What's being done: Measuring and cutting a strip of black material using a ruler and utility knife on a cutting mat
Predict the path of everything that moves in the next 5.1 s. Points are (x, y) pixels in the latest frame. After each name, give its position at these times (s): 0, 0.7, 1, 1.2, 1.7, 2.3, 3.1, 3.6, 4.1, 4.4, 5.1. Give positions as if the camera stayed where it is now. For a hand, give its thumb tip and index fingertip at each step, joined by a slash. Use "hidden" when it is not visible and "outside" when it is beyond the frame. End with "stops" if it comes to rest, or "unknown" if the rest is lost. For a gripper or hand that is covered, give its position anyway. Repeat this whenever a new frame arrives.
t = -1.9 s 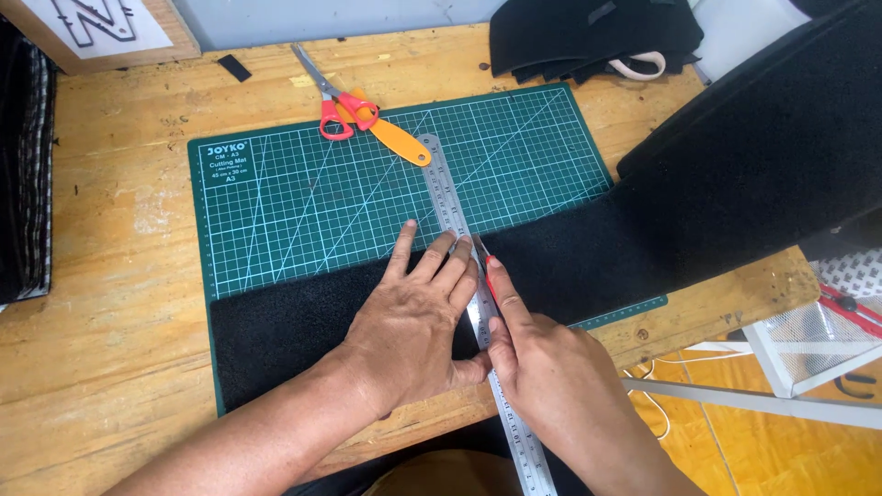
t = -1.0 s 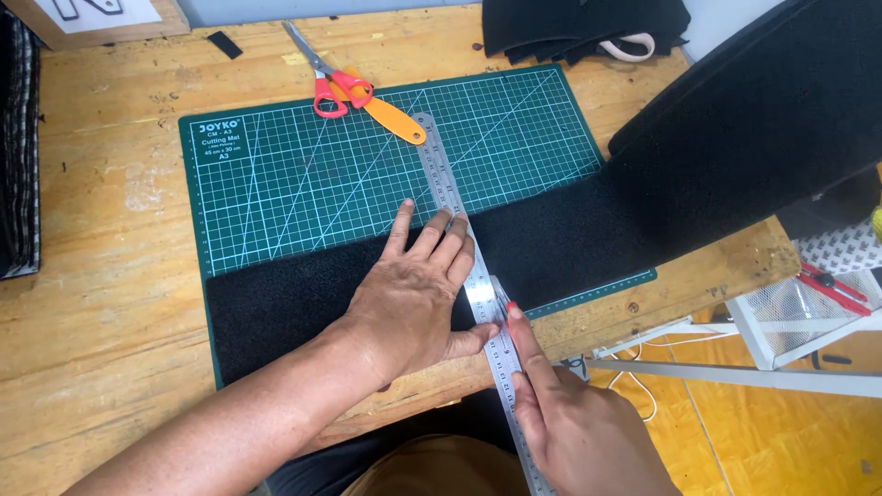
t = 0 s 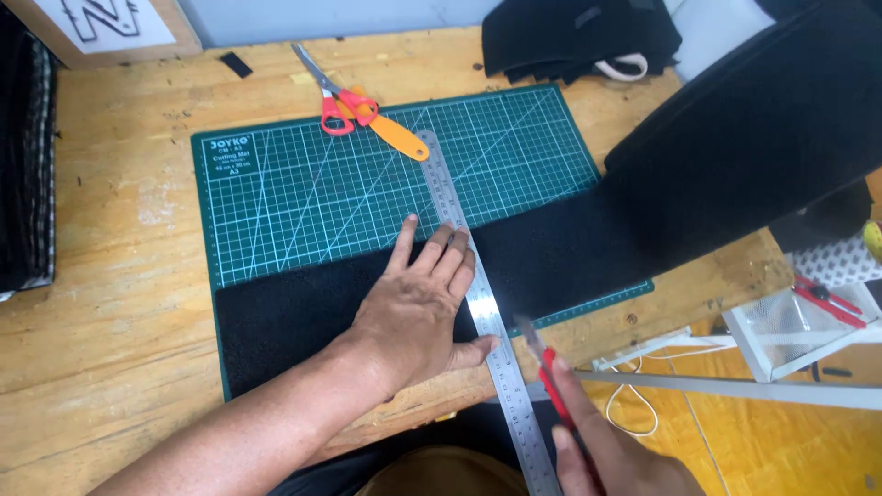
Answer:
red utility knife: (551, 378) (491, 271) (489, 271) (498, 290) (567, 333) (570, 249) (565, 198) stops
steel ruler: (485, 314) (482, 309) (482, 311) (484, 312) (486, 320) (484, 315) (483, 307) (515, 299) (530, 294) (530, 293) (508, 263)
short black rectangular piece: (333, 320) (333, 320) (333, 320) (333, 320) (333, 320) (333, 320) (333, 320) (358, 311) (343, 291) (335, 291) (355, 286)
long black material strip: (696, 172) (696, 172) (696, 172) (696, 172) (696, 172) (747, 167) (710, 165) stops
left hand: (497, 343)/(469, 250) (495, 348)/(476, 250) (495, 346)/(475, 250) (500, 345)/(470, 251) (497, 345)/(470, 250) (496, 345)/(469, 251) (496, 337)/(468, 236) (427, 331)/(415, 272) (376, 325)/(380, 306) (380, 336)/(367, 260) (362, 334)/(386, 290)
right hand: (555, 433)/(557, 350) (493, 315)/(493, 250) (494, 323)/(490, 255) (504, 349)/(498, 278) (570, 394)/(571, 313) (560, 296)/(582, 231) (494, 236)/(499, 185) (474, 255)/(460, 220) (492, 241)/(467, 209) (493, 242)/(467, 210) (461, 288)/(434, 265)

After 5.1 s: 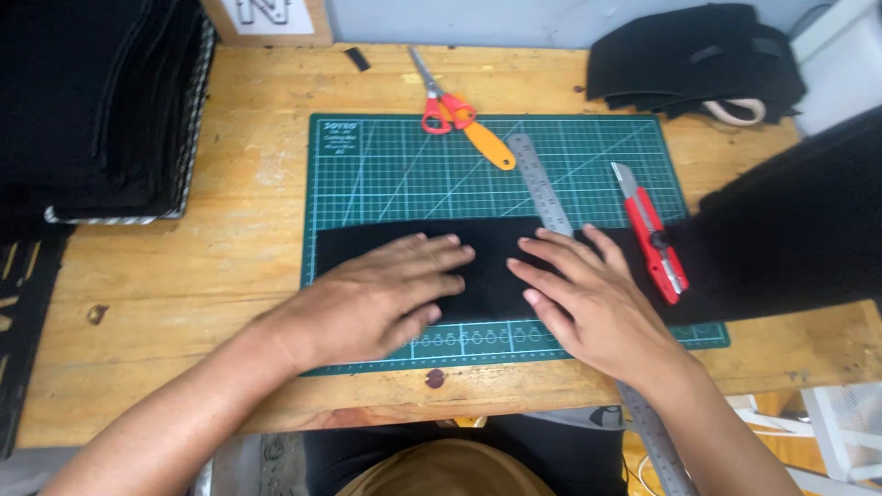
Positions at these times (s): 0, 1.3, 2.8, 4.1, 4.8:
short black rectangular piece: (434, 271) (400, 297) (388, 298) (390, 293) (401, 287)
left hand: (431, 317)/(459, 282) (296, 343)/(309, 313) (282, 334)/(300, 316) (300, 350)/(306, 316) (303, 351)/(309, 313)
right hand: (530, 296)/(507, 269) (538, 330)/(517, 294) (542, 333)/(522, 297) (541, 332)/(523, 296) (533, 317)/(503, 294)

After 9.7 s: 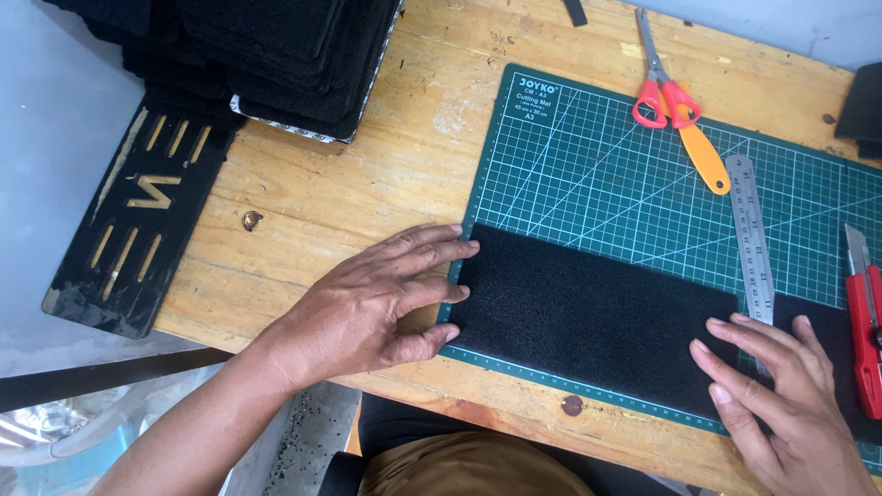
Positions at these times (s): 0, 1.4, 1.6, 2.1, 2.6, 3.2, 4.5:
short black rectangular piece: (593, 318) (575, 316) (573, 316) (577, 316) (589, 319) (583, 317) (585, 310)
left hand: (457, 338)/(464, 301) (443, 339)/(462, 298) (447, 339)/(462, 298) (458, 338)/(469, 295) (580, 341)/(588, 295) (681, 377)/(726, 320) (689, 381)/(723, 320)
right hand: (721, 394)/(696, 352) (726, 390)/(703, 344) (724, 392)/(704, 344) (725, 392)/(706, 347) (723, 394)/(705, 348) (723, 394)/(699, 349) outside/(839, 449)

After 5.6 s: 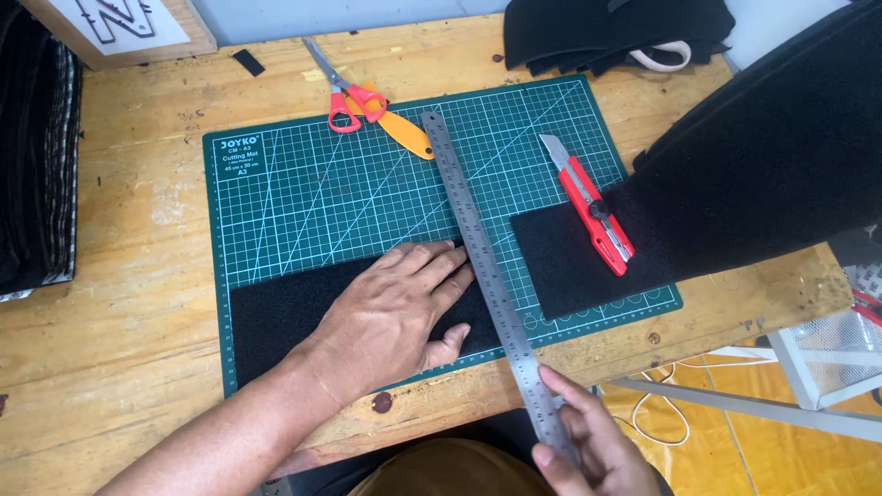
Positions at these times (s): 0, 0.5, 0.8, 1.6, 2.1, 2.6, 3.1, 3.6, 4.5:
steel ruler: (498, 303) (492, 296) (491, 297) (479, 293) stops
right hand: (535, 448)/(544, 369) (525, 441)/(530, 367) (520, 438)/(531, 367) (495, 442)/(519, 362) stops

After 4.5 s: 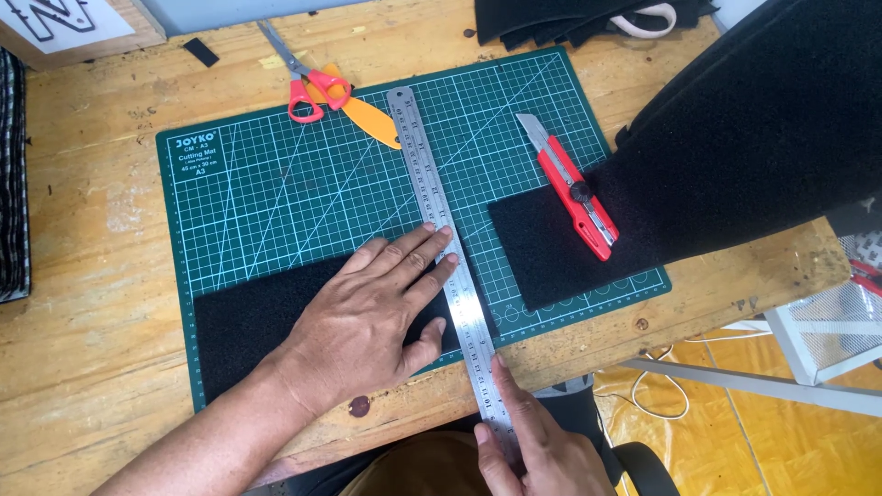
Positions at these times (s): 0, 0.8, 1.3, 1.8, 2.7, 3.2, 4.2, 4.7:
red utility knife: (571, 187) (571, 187) (571, 187) (571, 187) (571, 187) (571, 187) (533, 134) (534, 166)
left hand: (441, 329)/(452, 259) (474, 356)/(455, 257) stops
right hand: (481, 438)/(504, 360) (482, 438)/(504, 361) (482, 438)/(505, 359) (482, 438)/(504, 360) (482, 441)/(502, 356) (437, 237)/(445, 192) (526, 145)/(542, 119) (524, 177)/(526, 119)

